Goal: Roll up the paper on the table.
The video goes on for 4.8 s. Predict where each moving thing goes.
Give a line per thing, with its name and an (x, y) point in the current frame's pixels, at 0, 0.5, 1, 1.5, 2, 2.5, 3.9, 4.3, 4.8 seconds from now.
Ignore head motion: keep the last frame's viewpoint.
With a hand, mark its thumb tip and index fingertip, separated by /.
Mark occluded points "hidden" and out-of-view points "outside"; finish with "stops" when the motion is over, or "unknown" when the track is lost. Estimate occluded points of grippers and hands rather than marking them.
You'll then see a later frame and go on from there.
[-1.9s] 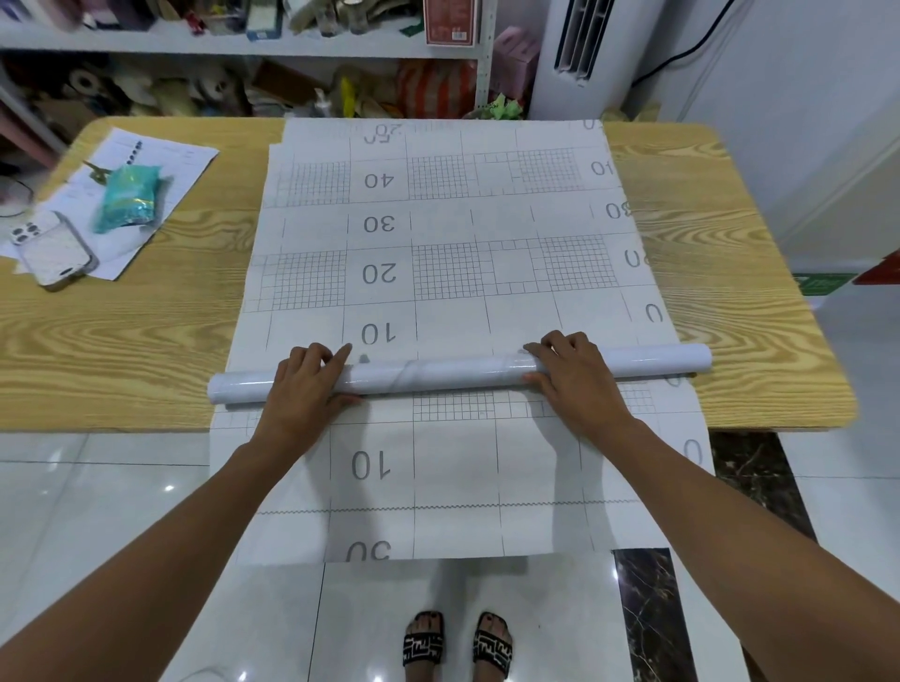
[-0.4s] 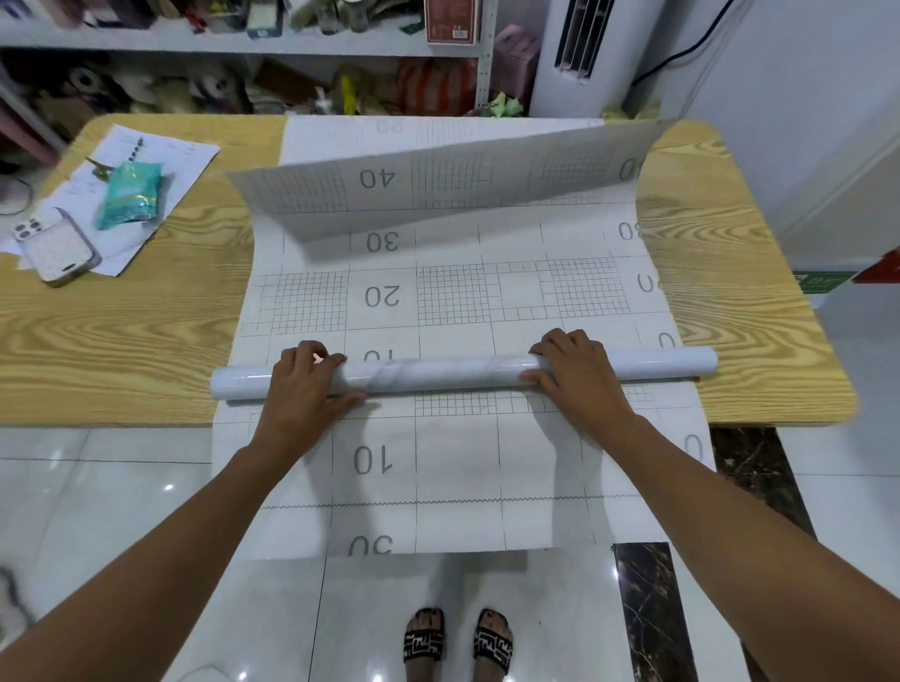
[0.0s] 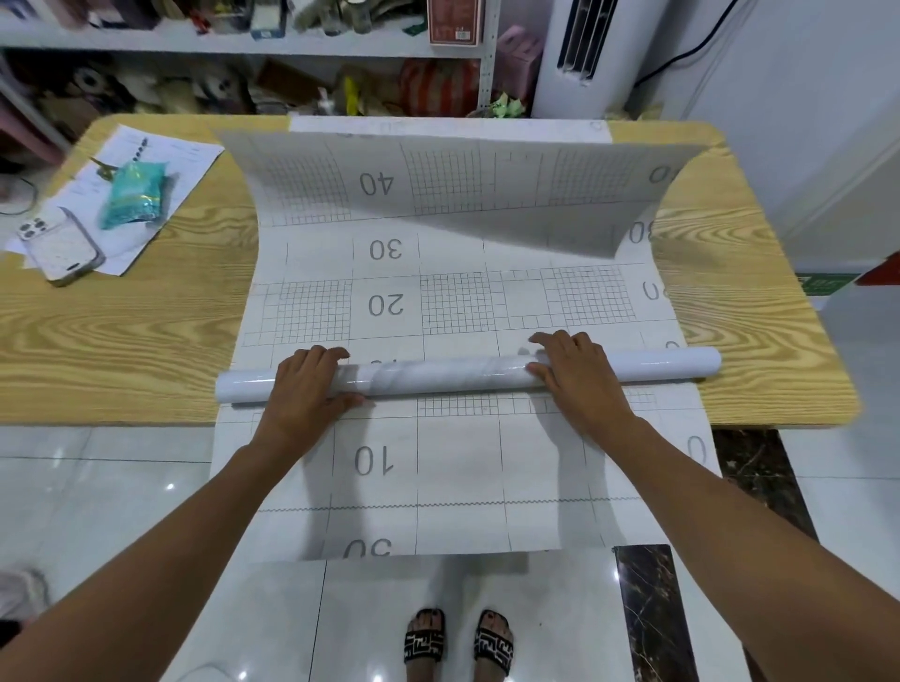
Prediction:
left hand: (358, 401)/(342, 362) (357, 379)/(343, 363) (358, 365)/(339, 345) (353, 383)/(341, 353) (361, 377)/(343, 356) (349, 369)/(339, 364) (350, 375)/(342, 348) (353, 367)/(343, 353) (353, 395)/(340, 355)
right hand: (533, 362)/(537, 347) (519, 385)/(543, 362) (525, 379)/(536, 342) (535, 361)/(541, 349) (539, 355)/(539, 343) (523, 385)/(539, 358) (525, 386)/(543, 360) (536, 374)/(543, 353) (540, 362)/(540, 352)

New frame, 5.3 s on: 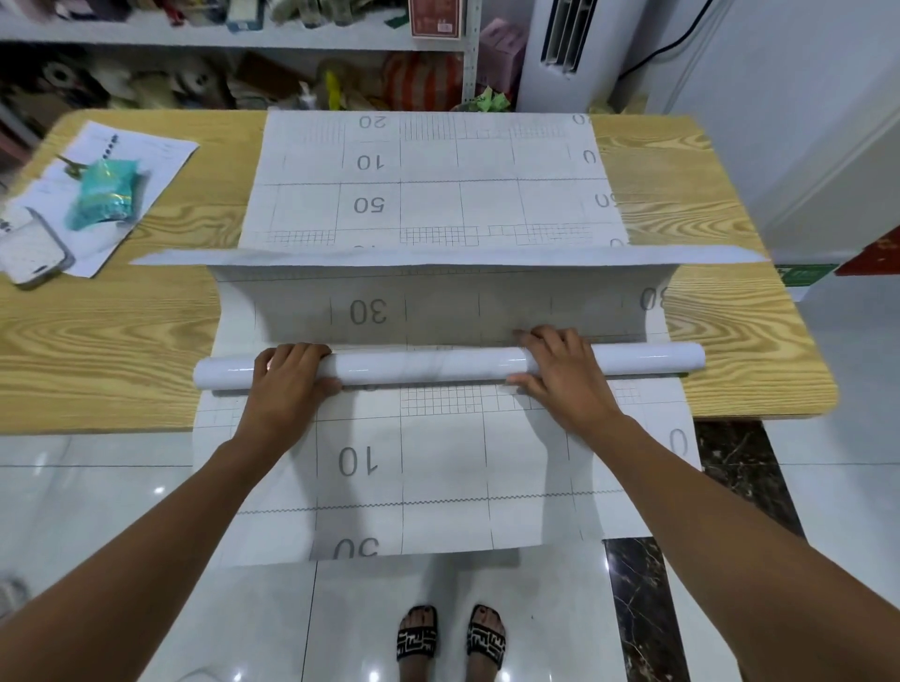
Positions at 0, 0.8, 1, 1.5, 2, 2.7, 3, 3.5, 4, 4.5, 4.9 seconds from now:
white marble-patterned paper roll: (447, 364) (451, 365) (450, 364) (453, 366) (454, 366) (452, 347) (451, 344) (448, 334) (449, 346) stops
left hand: (335, 379)/(325, 359) (331, 382)/(322, 363) (334, 370)/(324, 362) (337, 358)/(323, 356) (347, 366)/(320, 335) (347, 373)/(327, 337) (338, 369)/(331, 322) (341, 342)/(337, 324) (358, 364)/(335, 336) (354, 368)/(346, 352) (343, 356)/(338, 351)
right hand: (507, 374)/(520, 341) (520, 268)/(539, 212) (507, 253)/(523, 199) (479, 249)/(491, 214) (478, 268)/(485, 247) (498, 284)/(495, 276) (494, 290)/(494, 280) (451, 351)/(456, 323) (467, 350)/(464, 331) (474, 342)/(471, 329) (482, 372)/(486, 329)

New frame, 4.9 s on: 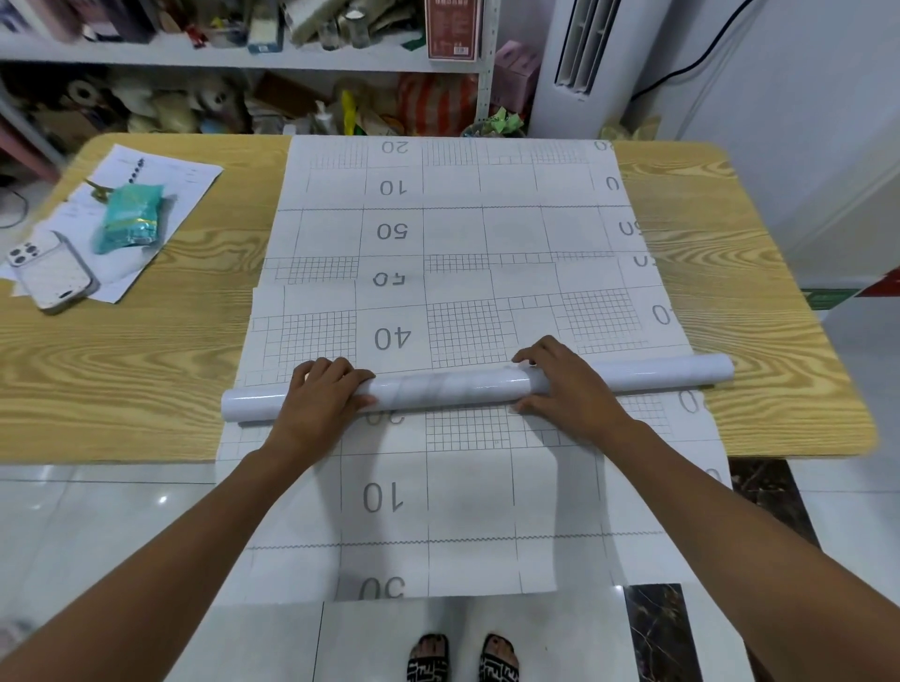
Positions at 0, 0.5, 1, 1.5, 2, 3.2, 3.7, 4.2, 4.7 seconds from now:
left hand: (369, 391)/(363, 383) (368, 415)/(358, 370) (364, 391)/(356, 366) (354, 383)/(353, 355) (369, 403)/(364, 367) (374, 412)/(361, 362) (368, 398)/(354, 366) (358, 375)/(351, 352) (356, 400)/(346, 354)
right hand: (510, 407)/(514, 363) (509, 386)/(513, 367) (508, 375)/(516, 362) (511, 392)/(523, 358) (521, 375)/(525, 362) (528, 375)/(528, 358) (527, 362)/(528, 359) (516, 392)/(532, 359) (519, 380)/(528, 356)

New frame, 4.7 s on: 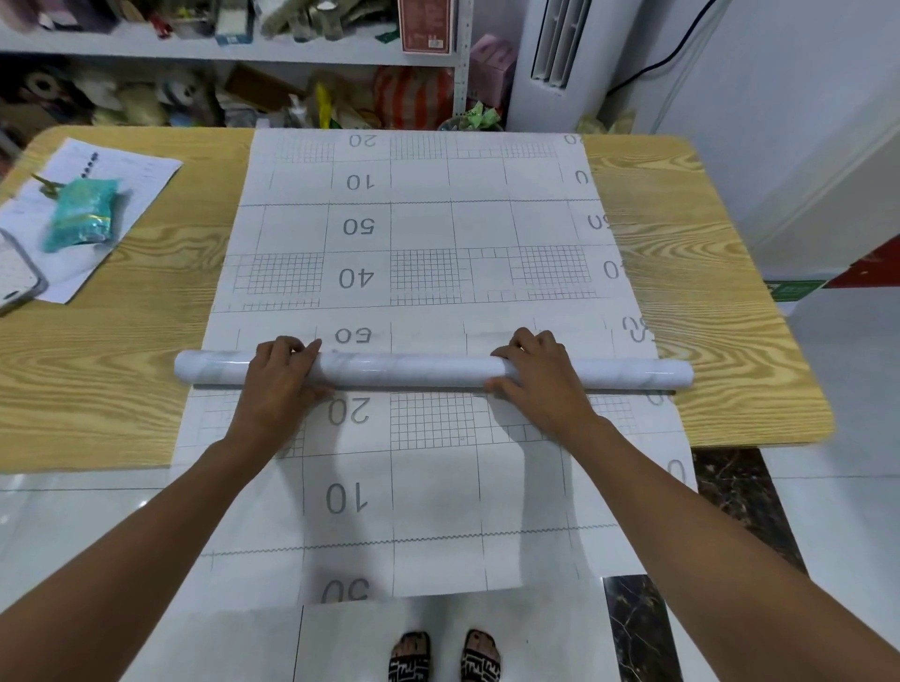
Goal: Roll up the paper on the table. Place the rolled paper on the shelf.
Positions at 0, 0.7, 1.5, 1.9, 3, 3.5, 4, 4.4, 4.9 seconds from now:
white marble-patterned paper roll: (430, 371) (430, 370) (429, 370) (430, 369) (429, 351) (429, 335) (433, 258) (417, 55) hidden
left hand: (320, 399)/(309, 352) (316, 389)/(308, 355) (317, 380)/(306, 360) (315, 397)/(307, 357) (318, 374)/(313, 338) (303, 359)/(302, 323) (268, 291)/(262, 242) (124, 114)/(86, 32) unknown
right hand: (485, 375)/(495, 350) (491, 367)/(499, 351) (494, 378)/(507, 353) (498, 366)/(505, 350) (478, 365)/(504, 336) (479, 345)/(510, 320) (503, 267)/(543, 240) (555, 108)/(635, 55) unknown

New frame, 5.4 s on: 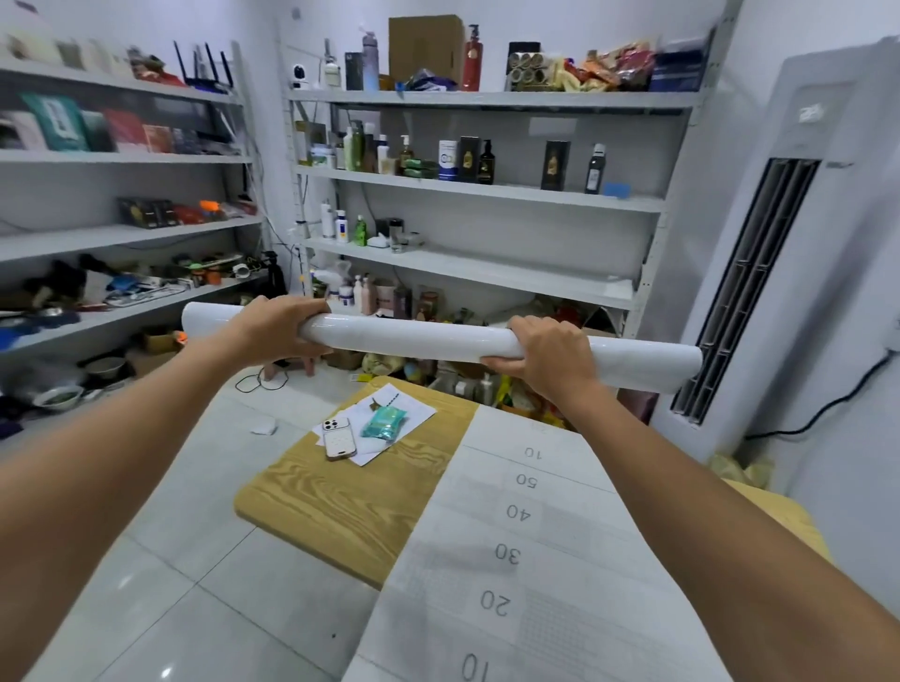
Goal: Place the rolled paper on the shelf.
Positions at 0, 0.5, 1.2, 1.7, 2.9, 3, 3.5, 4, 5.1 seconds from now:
white marble-patterned paper roll: (433, 340) (260, 305) (247, 271) (286, 251) (404, 221) (415, 222) (468, 228) (500, 234) (557, 270)
left hand: (325, 355)/(325, 328) (162, 315)/(168, 288) (186, 277)/(187, 260) (244, 250)/(246, 239) (381, 217)/(382, 210) (392, 218)/(393, 211) (446, 226)/(446, 221) (477, 231)/(478, 226) (528, 269)/(527, 263)
right hand: (487, 357)/(521, 339) (307, 321)/(339, 306) (279, 284)/(298, 273) (311, 263)/(327, 256) (413, 228)/(427, 226) (424, 229)/(437, 227) (477, 233)/(490, 231) (510, 240)/(523, 238) (567, 277)/(576, 273)

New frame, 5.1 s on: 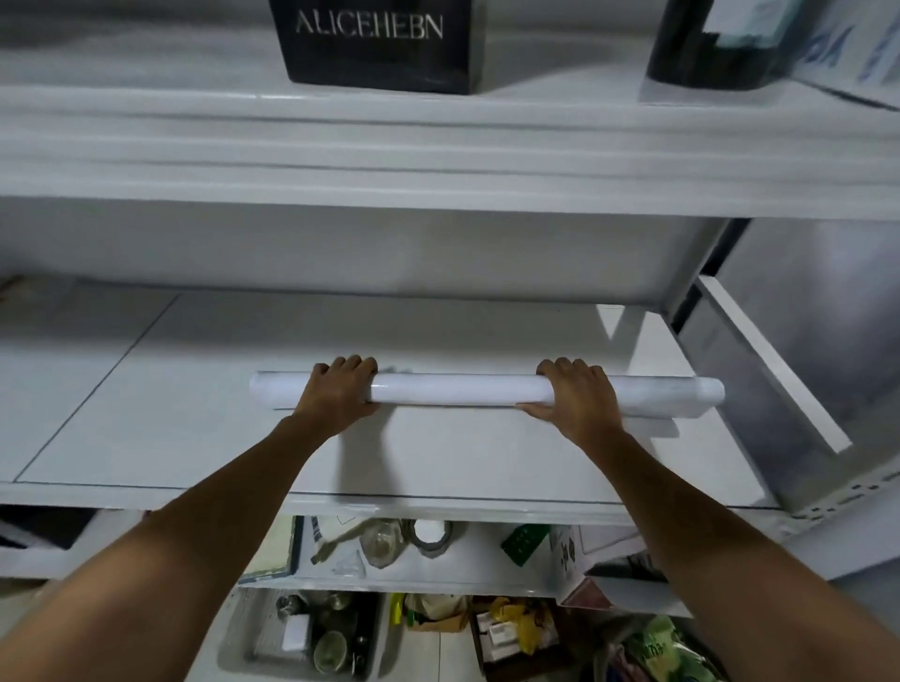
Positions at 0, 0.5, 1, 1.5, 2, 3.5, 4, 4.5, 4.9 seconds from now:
white marble-patterned paper roll: (482, 389) (470, 373) (462, 366) (461, 375) (465, 346) (455, 384) (473, 351) stops
left hand: (378, 402)/(370, 373) (385, 383)/(383, 343) (398, 370)/(388, 331) (386, 397)/(389, 339) (389, 376)/(387, 326) (391, 402)/(394, 331) (395, 370)/(398, 312) (391, 388)/(397, 316) (403, 395)/(407, 318)
right hand: (524, 416)/(551, 392) (509, 397)/(526, 363) (509, 397)/(523, 345) (509, 389)/(518, 350) (521, 363)/(522, 317) (506, 410)/(509, 341) (517, 358)/(515, 307) (517, 384)/(510, 315) (512, 388)/(518, 319)

